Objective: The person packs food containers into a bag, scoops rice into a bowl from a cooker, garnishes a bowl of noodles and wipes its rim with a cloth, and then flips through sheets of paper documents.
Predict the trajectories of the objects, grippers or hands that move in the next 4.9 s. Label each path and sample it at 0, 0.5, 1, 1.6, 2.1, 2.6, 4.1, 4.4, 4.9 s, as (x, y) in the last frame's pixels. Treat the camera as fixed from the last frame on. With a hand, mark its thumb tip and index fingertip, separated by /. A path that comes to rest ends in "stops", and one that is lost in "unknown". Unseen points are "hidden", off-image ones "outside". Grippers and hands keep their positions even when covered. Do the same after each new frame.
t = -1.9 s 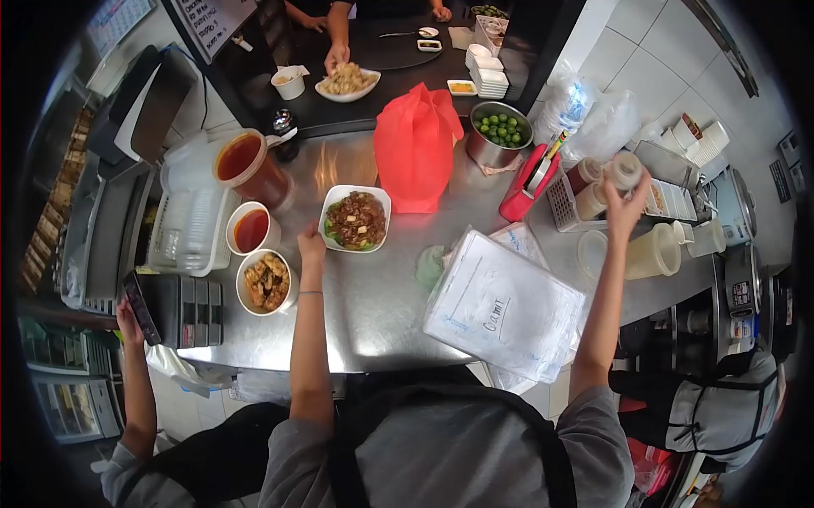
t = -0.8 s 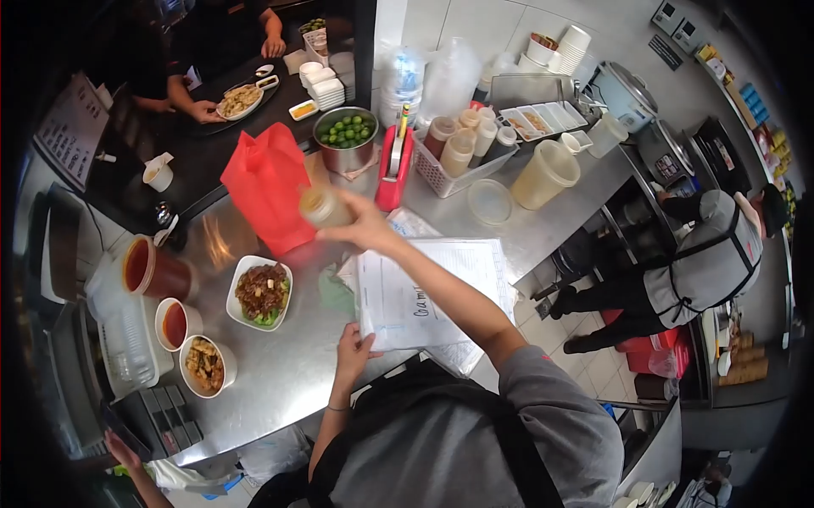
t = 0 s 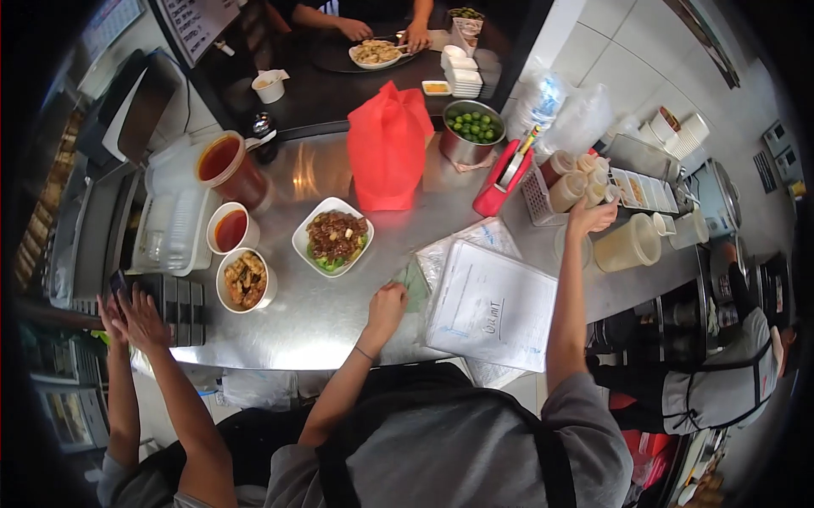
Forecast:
square white bowl of noodles: (333, 237) (329, 244) (315, 294) (326, 285) (333, 276) (315, 283) (306, 118) (313, 108) (340, 29)
green cloth: (410, 284) (408, 288) (400, 269) (384, 281) (399, 295) (379, 294) (365, 295) (369, 297) (354, 243)
left hand: (407, 292)/(402, 294) (318, 273)/(308, 267) (301, 324)/(293, 311) (292, 310)/(294, 305) (337, 310)/(329, 304) (311, 312)/(312, 301) (306, 128)/(294, 135) (312, 116)/(308, 121) (214, 283)/(216, 280)
right hand: (583, 189)/(613, 194) (406, 261)/(400, 259) (338, 252)/(339, 253) (365, 253)/(364, 251) (380, 284)/(380, 283) (357, 262)/(354, 257) (376, 294)/(381, 269) (384, 298)/(381, 282) (329, 231)/(321, 232)

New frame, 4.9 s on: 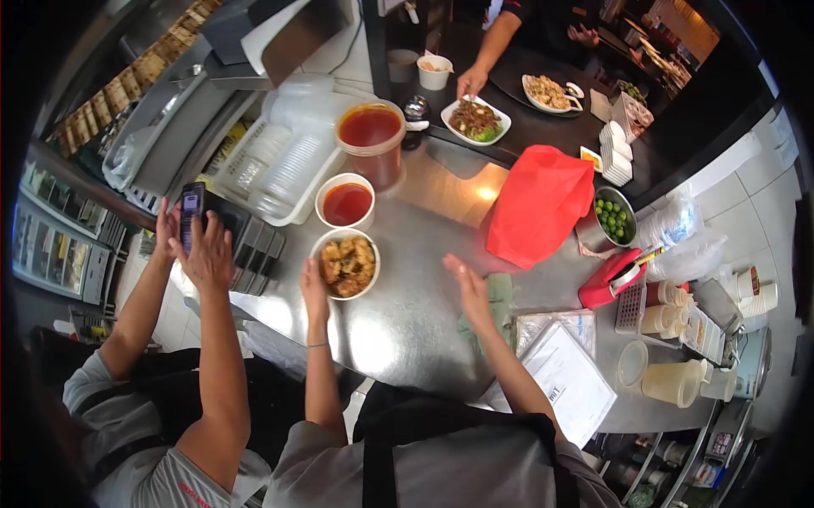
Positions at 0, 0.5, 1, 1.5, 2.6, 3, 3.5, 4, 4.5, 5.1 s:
round paper tub of fried food: (345, 264) (416, 269) (416, 269) (416, 269) (416, 269) (412, 275) (417, 268) (415, 267) (416, 271) (422, 275)
clear round plastic lid: hidden hidden hidden (325, 61) (422, 265) (414, 272) (420, 265) (417, 264) (419, 266) (425, 268)
left hand: (311, 255)/(311, 249) (291, 134)/(295, 125) (313, 76)/(307, 72) (321, 73)/(316, 71) (321, 121)/(321, 114) (362, 270)/(382, 255) (348, 255)/(382, 241) (381, 244)/(385, 238) (398, 242)/(399, 234) (405, 247)/(409, 231)
right hand: (460, 266)/(448, 258) (495, 262)/(481, 249) (501, 273)/(497, 260) (380, 89)/(373, 83) (444, 238)/(436, 230) (439, 254)/(433, 242) (452, 241)/(444, 229) (433, 252)/(435, 224) (411, 256)/(427, 219) (415, 264)/(425, 229)

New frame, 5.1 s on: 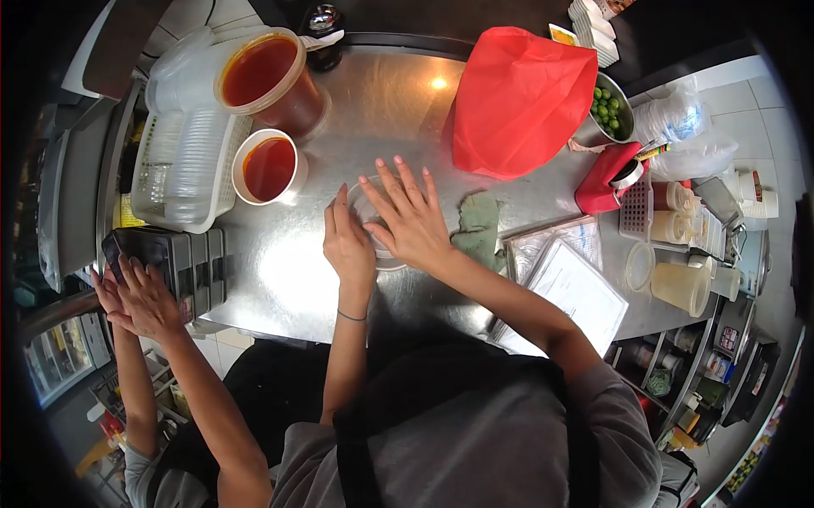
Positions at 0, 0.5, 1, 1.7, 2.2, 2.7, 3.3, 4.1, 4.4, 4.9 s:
round paper tub of fried food: (382, 229) (383, 225) (397, 225) (403, 233) (401, 219) (412, 212) (410, 211) (420, 211) (449, 236) (449, 236)
clear round plastic lid: (382, 226) (383, 223) (397, 223) (405, 232) (401, 218) (413, 210) (410, 210) (419, 209) (451, 236) (451, 236)
left hand: (349, 207)/(348, 184) (358, 207)/(351, 175) (358, 230)/(345, 197) (388, 184)/(386, 186) (362, 217)/(365, 204) (373, 175)/(387, 176) (374, 171)/(392, 169) (369, 210)/(372, 200) (524, 226)/(522, 199) (631, 204)/(618, 206)
right hand: (368, 224)/(367, 176) (364, 226)/(362, 180) (418, 189)/(434, 154) (420, 188)/(427, 167) (442, 215)/(447, 189) (424, 165)/(417, 177) (419, 161)/(407, 163) (429, 234)/(459, 189) (629, 201)/(625, 200) (566, 331)/(568, 327)

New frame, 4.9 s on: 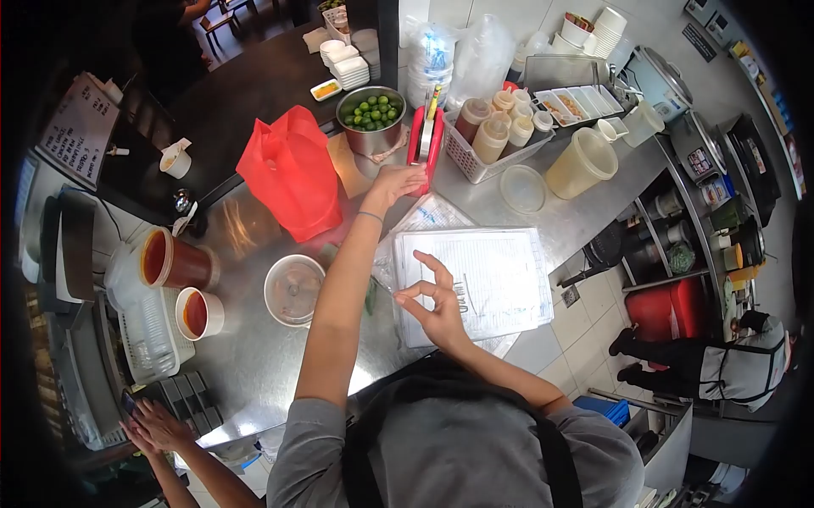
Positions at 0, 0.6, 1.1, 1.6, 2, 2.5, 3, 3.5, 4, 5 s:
round paper tub of fried food: (296, 291) (296, 291) (280, 283) (310, 227) (277, 98) (283, 170) (238, 234) (238, 234) (238, 234) (182, 111)
clear round plastic lid: (296, 291) (296, 291) (280, 282) (310, 225) (293, 82) (277, 164) (238, 233) (238, 233) (238, 233) (182, 109)
red tote bag: (291, 174) (291, 174) (291, 174) (291, 174) (292, 182) (287, 194) (252, 208) (227, 206) (222, 217) (203, 116)
strip of clear tape: (392, 291) (363, 287) (279, 284) (298, 239) hidden hidden hidden hidden hidden hidden
white paper order slip: hidden hidden hidden hidden hidden hidden hidden outside (161, 63) hidden
left hand: (421, 157)/(424, 168) (248, 240)/(223, 236) (249, 294)/(237, 296) (220, 275)/(242, 223) (279, 214)/(269, 200) (259, 203)/(274, 195) (181, 205)/(186, 203) (149, 252)/(163, 217) (141, 244)/(153, 218) (121, 82)/(136, 82)
right hand: (400, 295)/(401, 291) (378, 288)/(379, 295) (308, 263)/(312, 257) (337, 190)/(324, 193) (306, 55)/(287, 73) (269, 142)/(268, 156) (271, 207)/(279, 195) outside (237, 71)/(222, 65) (232, 52)/(235, 47)

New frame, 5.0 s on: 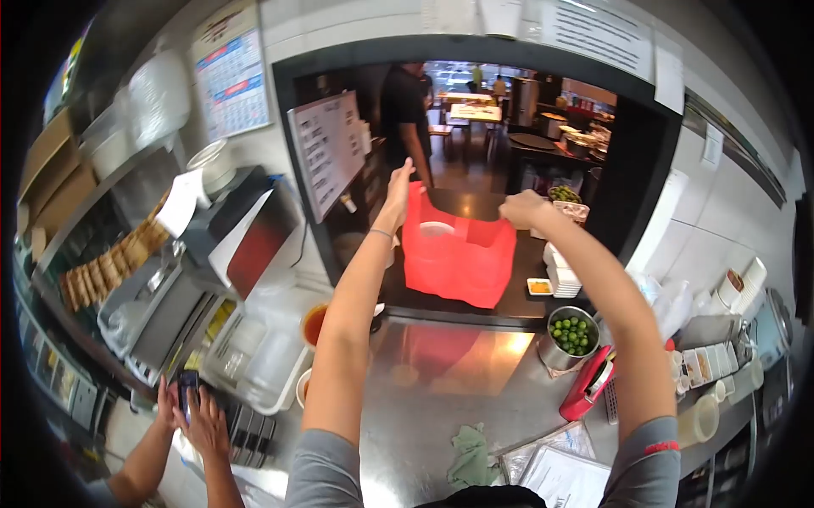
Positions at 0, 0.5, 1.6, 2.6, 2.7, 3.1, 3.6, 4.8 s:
white paper order slip: hidden hidden (619, 303) (630, 371) (602, 389) (492, 456) (375, 294) (374, 308)
white paper order slip: hidden hidden hidden (652, 357) (625, 375) (490, 428) (379, 296) (368, 312)
left hand: (408, 157)/(413, 166) (372, 182)/(328, 158) (498, 334)/(542, 280) (547, 310)/(564, 291) (542, 336)/(553, 333) (475, 417)/(475, 397) (410, 433)/(408, 422) (419, 442)/(426, 435)
right hand: (513, 221)/(515, 218) (511, 225)/(485, 209) (588, 298)/(540, 262) (656, 365)/(652, 344) (634, 384)/(630, 359) (493, 431)/(498, 373) (387, 294)/(374, 285) (364, 314)/(356, 309)

